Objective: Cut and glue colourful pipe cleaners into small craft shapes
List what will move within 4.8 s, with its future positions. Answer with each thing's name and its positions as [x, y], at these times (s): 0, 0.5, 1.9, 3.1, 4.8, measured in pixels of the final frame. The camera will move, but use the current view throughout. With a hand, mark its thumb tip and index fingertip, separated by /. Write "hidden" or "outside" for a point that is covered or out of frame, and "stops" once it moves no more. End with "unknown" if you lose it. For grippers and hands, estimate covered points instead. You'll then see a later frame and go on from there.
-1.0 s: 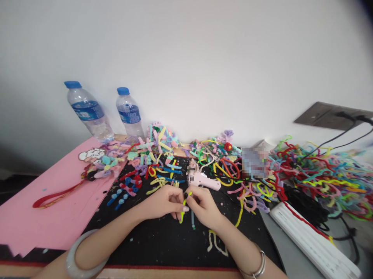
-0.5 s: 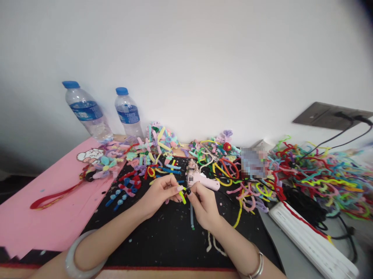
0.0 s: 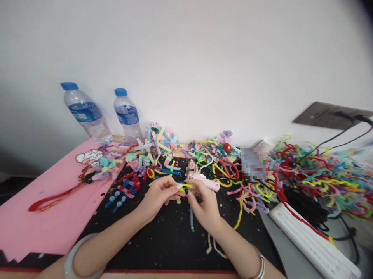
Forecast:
neon yellow pipe cleaner: [185, 187] [185, 188] [181, 189] [172, 170] [152, 159]
red and yellow handled scissors: [223, 167] [223, 167] [223, 167] [222, 166] [226, 155]
left hand: [182, 184]/[176, 190] [182, 183]/[181, 186] [182, 186]/[179, 190] [175, 175]/[173, 175] [153, 169]/[156, 169]
right hand: [189, 192]/[185, 185] [187, 192]/[182, 184] [187, 193]/[185, 197] [227, 174]/[225, 165] [219, 163]/[225, 160]

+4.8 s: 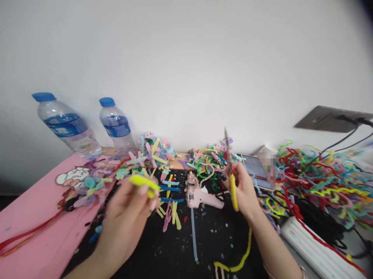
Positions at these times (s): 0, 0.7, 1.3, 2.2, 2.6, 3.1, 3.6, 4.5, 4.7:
neon yellow pipe cleaner: [145, 184] [174, 192] [176, 194] [173, 206] [169, 211] [169, 212] [169, 212] hidden hidden
red and yellow handled scissors: [231, 170] [206, 194] [206, 196] [231, 170] [217, 160] [216, 163] stops
light blue pipe cleaner: hidden hidden hidden hidden [229, 185] [229, 186] [234, 166] [184, 200] [183, 205]
left hand: [145, 197]/[149, 195] [177, 195]/[175, 197] [179, 196]/[175, 202] [170, 202]/[171, 200] [167, 205]/[170, 205] [167, 205]/[170, 207] [167, 205]/[172, 205] [178, 198]/[180, 201] [178, 203]/[183, 205]
right hand: [222, 178]/[229, 175] [211, 199]/[207, 189] [212, 202]/[214, 201] [231, 176]/[233, 172] [222, 163]/[216, 155] [236, 183]/[237, 185] [238, 167]/[239, 166] [193, 202]/[188, 202] [191, 205]/[188, 208]

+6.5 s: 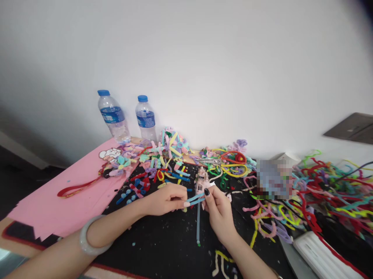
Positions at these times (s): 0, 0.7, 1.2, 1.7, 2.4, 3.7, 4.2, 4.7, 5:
light blue pipe cleaner: [195, 200] [194, 193] [194, 196] [192, 194] [194, 195] [193, 194] [192, 202] [193, 197] [203, 189]
left hand: [191, 205]/[180, 212] [192, 201]/[182, 212] [192, 207]/[178, 212] [188, 191]/[176, 200] [190, 198]/[178, 206] [188, 196]/[188, 196] [189, 201]/[185, 209] [190, 193]/[190, 199] [184, 188]/[185, 183]
right hand: [206, 191]/[206, 205] [198, 192]/[202, 199] [205, 193]/[212, 207] [203, 200]/[211, 214] [203, 194]/[207, 201] [204, 191]/[203, 194] [194, 200]/[195, 206] [193, 198]/[197, 203] [204, 189]/[206, 196]

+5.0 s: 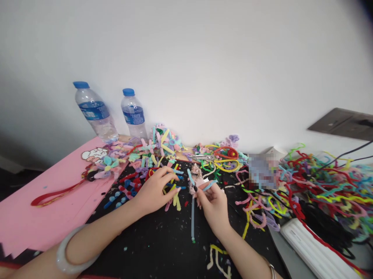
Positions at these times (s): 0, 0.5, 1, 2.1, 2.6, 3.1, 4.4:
light blue pipe cleaner: [197, 186] [197, 185] [197, 184] [189, 195] [189, 195] [188, 195] [187, 200]
pale yellow folded pipe cleaner: [174, 191] [175, 195] [179, 185] [179, 189] [178, 185] [176, 186] [180, 205]
left hand: [177, 186]/[178, 181] [177, 196]/[171, 196] [176, 185]/[176, 189] [183, 184]/[180, 197] [186, 188]/[180, 199] [186, 193]/[182, 202] [190, 223]/[179, 227]
right hand: [198, 187]/[200, 193] [197, 188]/[199, 192] [197, 188]/[199, 189] [187, 199]/[187, 204] [187, 200]/[187, 205] [186, 200]/[187, 207] [187, 202]/[192, 216]

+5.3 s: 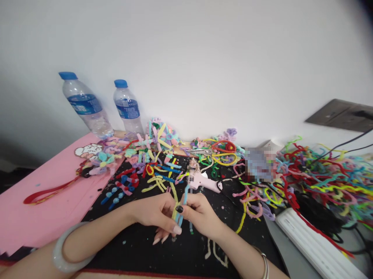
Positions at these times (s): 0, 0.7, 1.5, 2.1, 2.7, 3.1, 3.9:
light blue pipe cleaner: [182, 208] [194, 189] [190, 193] [189, 197] [183, 202] [179, 214] [179, 200]
pale yellow folded pipe cleaner: [175, 212] [176, 189] hidden hidden hidden hidden hidden
left hand: [182, 233]/[171, 240] [181, 189]/[166, 202] [182, 202]/[176, 211] [186, 206]/[176, 212] [187, 207]/[181, 211] [187, 213]/[177, 217] [185, 191]/[177, 200]
right hand: [178, 208]/[181, 220] [198, 181]/[203, 197] [187, 190]/[194, 204] [191, 190]/[200, 202] [188, 192]/[195, 206] [183, 197]/[192, 211] [188, 192]/[193, 207]

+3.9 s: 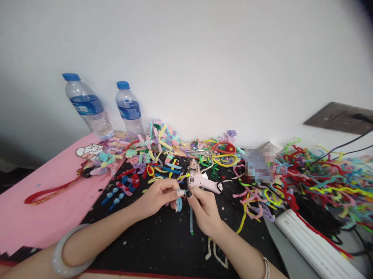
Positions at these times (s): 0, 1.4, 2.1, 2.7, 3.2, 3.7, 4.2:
light blue pipe cleaner: [180, 201] [182, 188] [184, 188] [185, 188] [184, 189] [181, 185] [171, 175]
left hand: [185, 191]/[178, 201] [180, 188]/[179, 189] [182, 188]/[179, 190] [182, 186]/[178, 188] [182, 187]/[180, 190] [184, 191]/[182, 182] [175, 171]/[172, 176]
right hand: [189, 193]/[194, 207] [189, 192]/[183, 188] [189, 187]/[189, 184] [187, 192]/[182, 190] [187, 192]/[185, 196] [188, 193]/[184, 195] [225, 159]/[220, 148]

